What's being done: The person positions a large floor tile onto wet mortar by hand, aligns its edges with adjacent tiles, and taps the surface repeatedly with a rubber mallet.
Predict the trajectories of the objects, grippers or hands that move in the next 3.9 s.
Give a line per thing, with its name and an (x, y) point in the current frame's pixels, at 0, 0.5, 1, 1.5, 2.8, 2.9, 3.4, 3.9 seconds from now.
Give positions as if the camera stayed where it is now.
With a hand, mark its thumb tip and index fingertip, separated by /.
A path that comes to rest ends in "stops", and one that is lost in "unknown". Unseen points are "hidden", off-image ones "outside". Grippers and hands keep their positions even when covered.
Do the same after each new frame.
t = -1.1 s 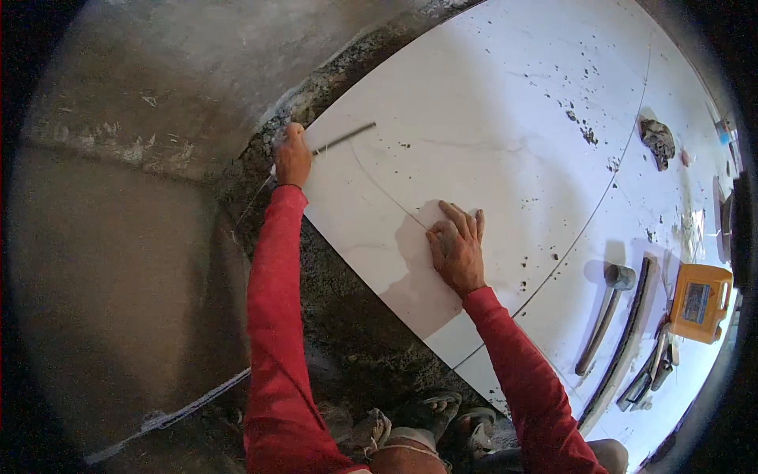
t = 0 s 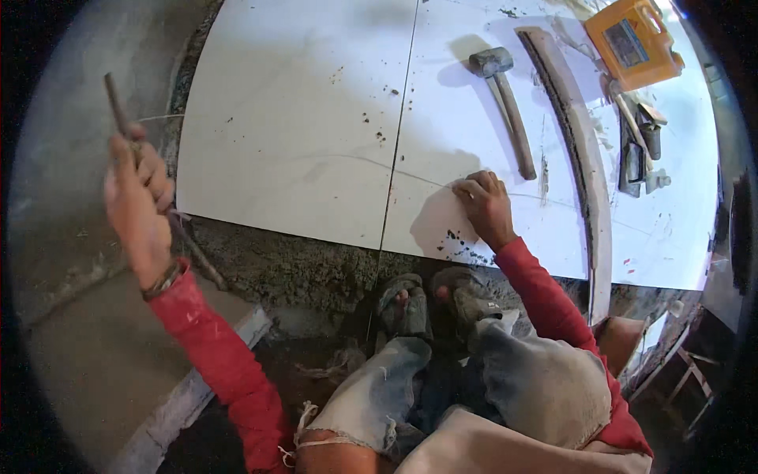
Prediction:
large white marble-look tile: (294, 101) (294, 101) (294, 101) (294, 101) (294, 101) (296, 118) (304, 99) (296, 93)
thin metal rod: (152, 190) (349, 143) (718, 272) (550, 251) hidden hidden hidden hidden
left hand: (124, 135)/(152, 129) (330, 67)/(349, 28) (466, 242)/(459, 235) (434, 231)/(431, 222) (292, 223)/(285, 214) (285, 224)/(285, 218) (260, 228)/(270, 227) (259, 224)/(270, 216)
right hand: (461, 195)/(462, 182) (545, 194)/(523, 173) (692, 272)/(693, 262) (552, 275)/(557, 263) (387, 267)/(390, 261) (388, 263)/(390, 256) (403, 210)/(405, 215) (392, 105)/(397, 124)

